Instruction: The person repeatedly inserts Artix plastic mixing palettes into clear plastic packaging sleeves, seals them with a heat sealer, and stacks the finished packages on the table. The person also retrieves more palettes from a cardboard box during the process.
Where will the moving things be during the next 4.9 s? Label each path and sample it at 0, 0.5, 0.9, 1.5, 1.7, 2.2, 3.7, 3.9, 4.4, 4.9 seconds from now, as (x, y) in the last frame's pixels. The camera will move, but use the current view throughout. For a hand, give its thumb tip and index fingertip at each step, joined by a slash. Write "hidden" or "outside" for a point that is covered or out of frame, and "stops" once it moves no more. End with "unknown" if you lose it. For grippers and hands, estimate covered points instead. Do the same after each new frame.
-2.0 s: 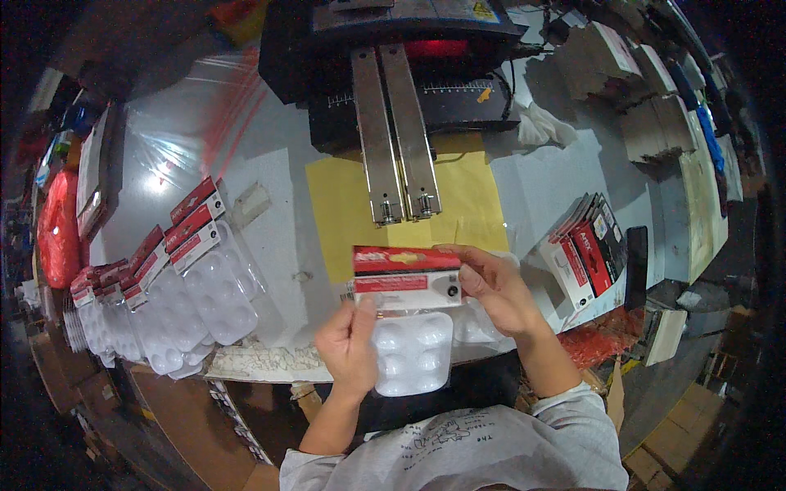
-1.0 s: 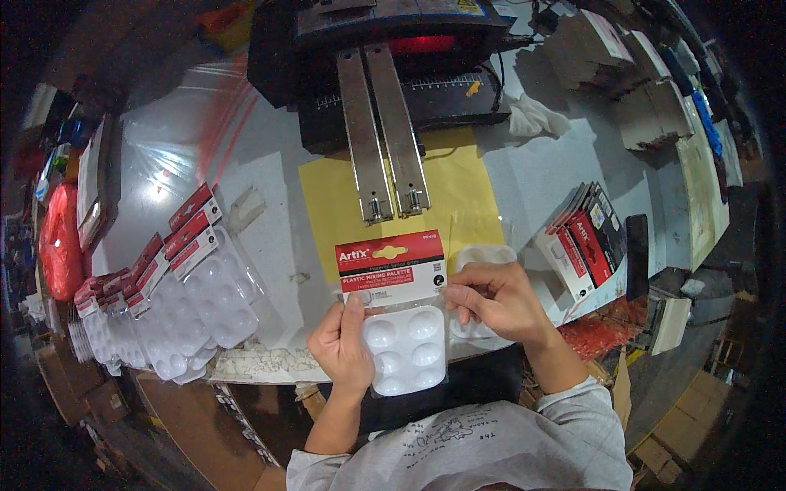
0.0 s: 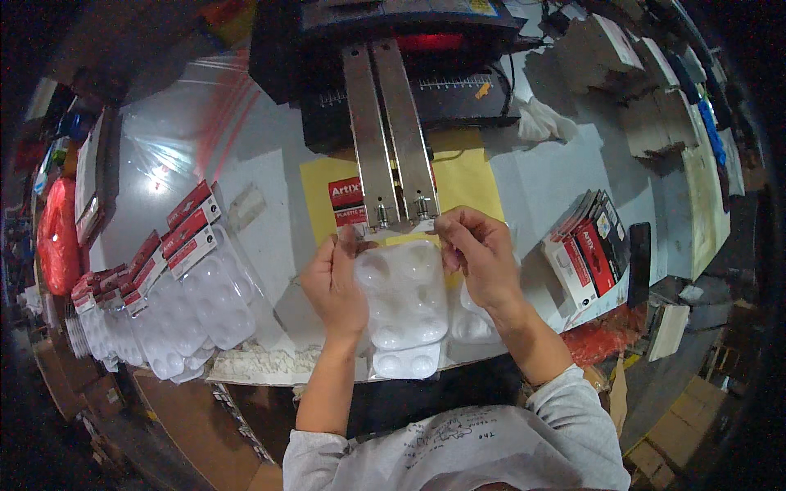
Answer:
bagged white palette with red header card: (398, 268) (290, 284) (290, 284) (290, 284) (290, 284) (290, 284) hidden hidden hidden hidden
white palette in clear sleeve: (407, 361) (407, 361) (412, 341) (425, 366) (421, 362) (415, 351) (285, 324) stops
red Artix header card: hidden (588, 257) (585, 258) (445, 292) (444, 297) (415, 287) (265, 254) stops
white palette in clear sleeve: (474, 307) (474, 307) (474, 307) (474, 307) (474, 307) (474, 307) (500, 301) (469, 326) (422, 364) (431, 360)
red Artix header card: hidden hidden hidden (583, 265) (583, 265) (583, 265) (579, 257) (600, 264) (448, 286) (441, 294)
left hand: (343, 237)/(358, 244) (283, 274)/(256, 261) (388, 309)/(374, 308) (403, 329)/(411, 329) (405, 323)/(407, 321) (376, 316)/(379, 322) (479, 266)/(463, 254) (438, 295)/(429, 290) (411, 323)/(418, 318) (407, 318)/(404, 319)
right hand: (445, 228)/(438, 239) (580, 256)/(615, 206) (575, 278)/(615, 231) (449, 296)/(448, 270) (447, 299)/(441, 274) (460, 285)/(457, 258) (567, 262)/(607, 218) (576, 276)/(610, 236) (444, 292)/(448, 262) (441, 296)/(444, 266)

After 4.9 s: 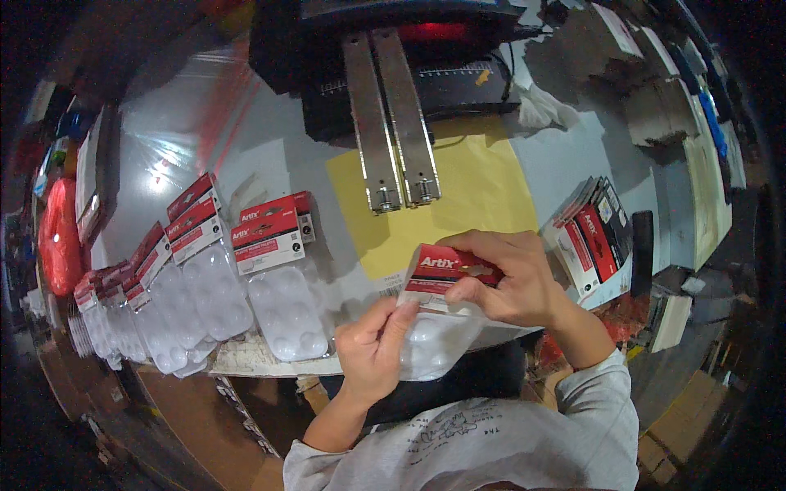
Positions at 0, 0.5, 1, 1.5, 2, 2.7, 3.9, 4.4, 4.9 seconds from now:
white palette in clear sleeve: (436, 344) (418, 335) (416, 348) (406, 282) (262, 326) hidden hidden hidden hidden
red Artix header card: (445, 279) (399, 261) (403, 270) (384, 187) (241, 250) hidden hidden hidden hidden
pile of packaged palettes: (169, 290) (169, 290) (169, 290) (169, 290) (169, 290) (121, 282) hidden hidden hidden
left hand: (412, 304)/(409, 305) (361, 298)/(373, 300) (354, 299)/(367, 303) (350, 226)/(362, 238) (336, 292)/(296, 252) (186, 290)/(175, 264) (511, 426)/(516, 425) (514, 433)/(517, 432) (519, 438)/(535, 428)
right hand: (445, 280)/(448, 250) (459, 280)/(463, 260) (466, 294)/(464, 301) (452, 210)/(441, 216) (481, 265)/(480, 253) (580, 414)/(590, 410) (510, 435)/(516, 449) (513, 435)/(514, 446) (551, 456)/(550, 448)

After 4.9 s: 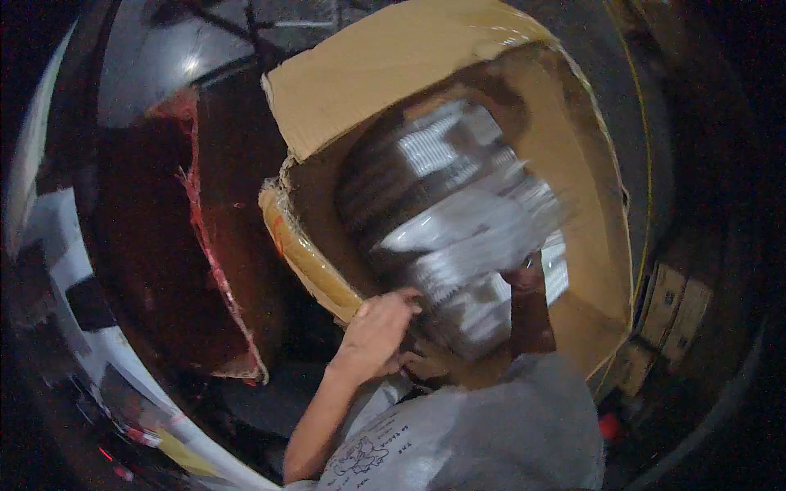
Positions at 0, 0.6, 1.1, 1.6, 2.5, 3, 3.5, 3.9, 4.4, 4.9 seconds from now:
white palette in clear sleeve: (479, 233) outside (250, 477) (245, 462) (244, 467) (245, 469) (243, 469) (249, 481) (237, 481) (231, 487)
red Artix header card: (144, 428) (144, 428) (145, 429) (142, 417) (142, 417) (142, 417) (142, 417) (142, 417) (141, 422) (194, 489)
black smartphone: (91, 295) (91, 295) (91, 295) (91, 295) (90, 377) (97, 381) stops
crumpled white cloth: (113, 413) (113, 413) (113, 413) (113, 413) (113, 413) (113, 413) (92, 376) (110, 407) stops
left hand: (405, 343)/(401, 304) outside/(259, 474) (247, 486)/(241, 467) (241, 462)/(241, 461) (237, 476)/(241, 474) (233, 472)/(237, 472) (234, 473)/(238, 474) (234, 486)/(236, 482) (222, 486)/(219, 474) (220, 490)/(216, 481)
right hand: (499, 244)/(498, 208) outside/(249, 489) (172, 447)/(148, 438) (136, 399)/(121, 388) (92, 410)/(72, 400) (120, 408)/(102, 411) (100, 375)/(93, 374) (93, 400)/(83, 398) (140, 406)/(104, 394) outside/(187, 480)

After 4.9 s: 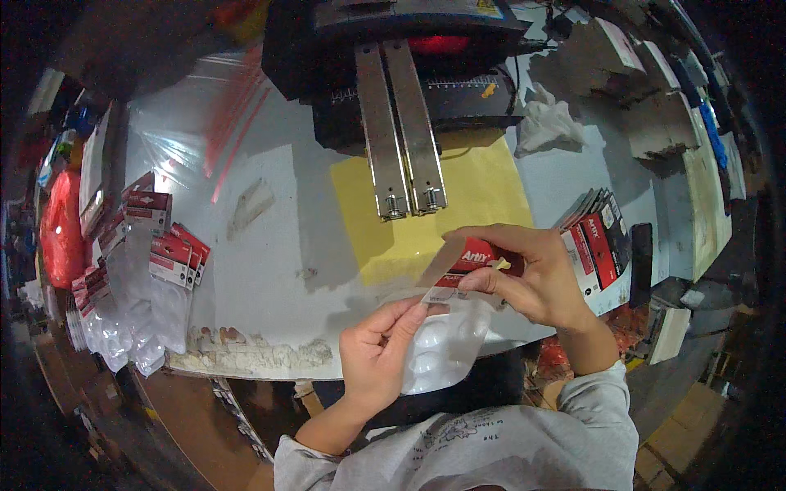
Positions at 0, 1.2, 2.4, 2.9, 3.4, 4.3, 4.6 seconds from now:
white palette in clear sleeve: (440, 347) (436, 356) (426, 351) (413, 288) (250, 334) stops
red Artix header card: (464, 268) (459, 290) (404, 260) (389, 199) (243, 257) stops
white palette in clear sleeve: hidden hidden hidden (420, 364) (423, 336) (429, 345) (419, 335)
red Artix header card: (589, 255) (589, 255) (589, 255) (589, 255) (586, 253) (442, 280) (412, 260)
left hand: (422, 313)/(429, 299) (422, 314)/(422, 318) (366, 292)/(375, 305) (354, 231)/(368, 247) (385, 298)/(370, 290) (401, 305)/(397, 312) (366, 291)/(372, 299)
right hand: (460, 288)/(462, 241) (458, 270)/(463, 250) (468, 275)/(462, 287) (456, 228)/(448, 229) (578, 263)/(614, 225) (452, 283)/(446, 250) (468, 287)/(463, 286)

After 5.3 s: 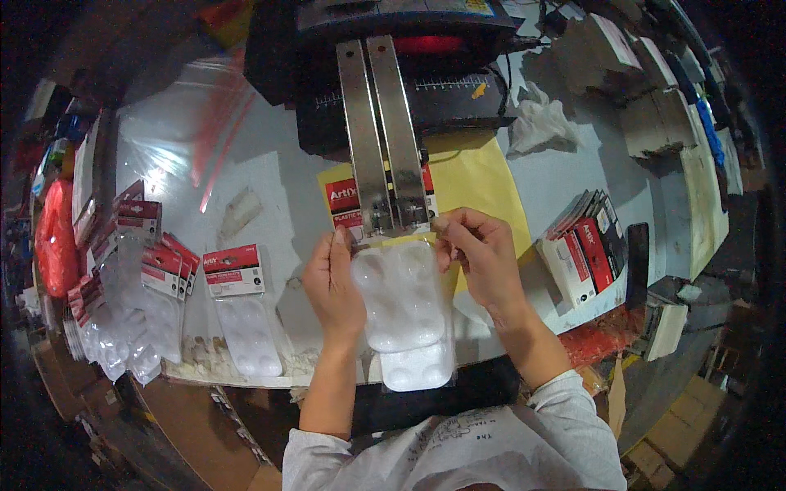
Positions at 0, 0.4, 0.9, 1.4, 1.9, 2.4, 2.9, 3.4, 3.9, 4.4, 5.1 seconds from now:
white palette in clear sleeve: (400, 295) (263, 314) (251, 307) (251, 307) (251, 307) (251, 307) (251, 307) (251, 307) (251, 307) (251, 307) hidden
red Artix header card: (378, 204) (205, 277) (190, 289) stops
white palette in clear sleeve: (415, 366) (415, 366) (421, 345) (416, 339) (426, 335) (435, 352) (429, 360) (425, 362) (406, 351) (400, 299) (261, 322)
red Artix header card: (577, 263) (575, 255) (485, 280) (449, 289) (498, 262) (460, 306) (433, 302) (439, 298) (401, 274) (377, 205) (241, 253)
white palette in clear sleeve: hidden hidden hidden hidden hidden hidden hidden hidden hidden (411, 369) (431, 345)
left hand: (339, 240)/(351, 254) (284, 300)/(257, 289) (386, 311)/(379, 310) (386, 288)/(372, 280) (407, 289)/(391, 284) (412, 315)/(404, 313) (406, 324)/(407, 321) (400, 318)/(397, 322) (354, 306)/(362, 315) (339, 237)/(353, 253) (411, 307)/(404, 308)
right hand: (443, 225)/(432, 232) (572, 261)/(612, 219) (495, 281)/(512, 231) (481, 270)/(491, 220) (511, 250)/(509, 222) (473, 287)/(482, 250) (436, 292)/(448, 269) (448, 278)/(447, 262) (458, 300)/(456, 307) (441, 229)/(433, 235) (576, 273)/(604, 223)

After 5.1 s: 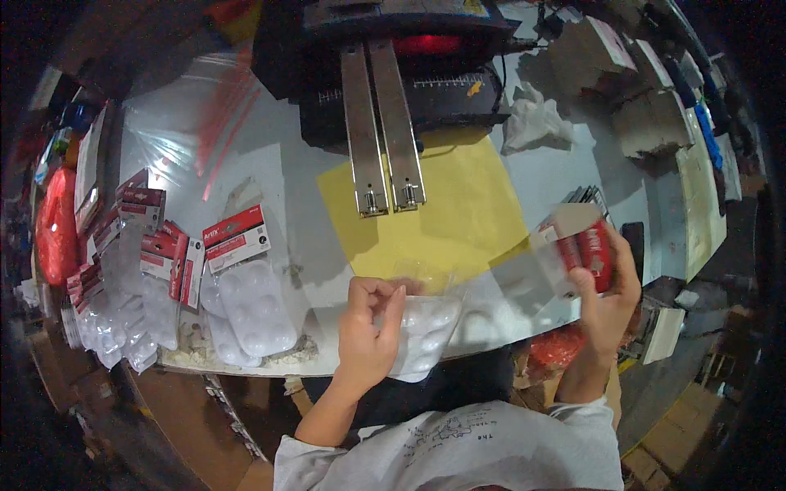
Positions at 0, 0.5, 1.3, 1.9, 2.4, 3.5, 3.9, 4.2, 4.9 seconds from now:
white palette in clear sleeve: (424, 334) (417, 343) (418, 347) (400, 333) (392, 287) (259, 304) stops
red Artix header card: (575, 252) (438, 275) (440, 278) (396, 255) (373, 196) (215, 241) stops
white palette in clear sleeve: hidden hidden hidden hidden (401, 359) (428, 347) (418, 344) (422, 346) (399, 334)
red Artix header card: hidden (571, 253) (571, 253) (571, 253) (571, 253) (455, 276) (448, 284) (447, 288) (392, 260)
left hand: (405, 296)/(398, 297) (400, 305)/(403, 307) (395, 298)/(395, 299) (354, 285)/(359, 291) (335, 233)/(345, 251) (399, 308)/(402, 301) (398, 308)/(395, 307) (401, 308)/(395, 309) (348, 291)/(356, 294)
right hand: (568, 264)/(595, 215) (452, 269)/(447, 250) (440, 270)/(435, 254) (451, 280)/(448, 282) (438, 224)/(431, 234) (455, 278)/(465, 232) (444, 283)/(445, 259) (440, 281)/(439, 260) (451, 294)/(443, 293)

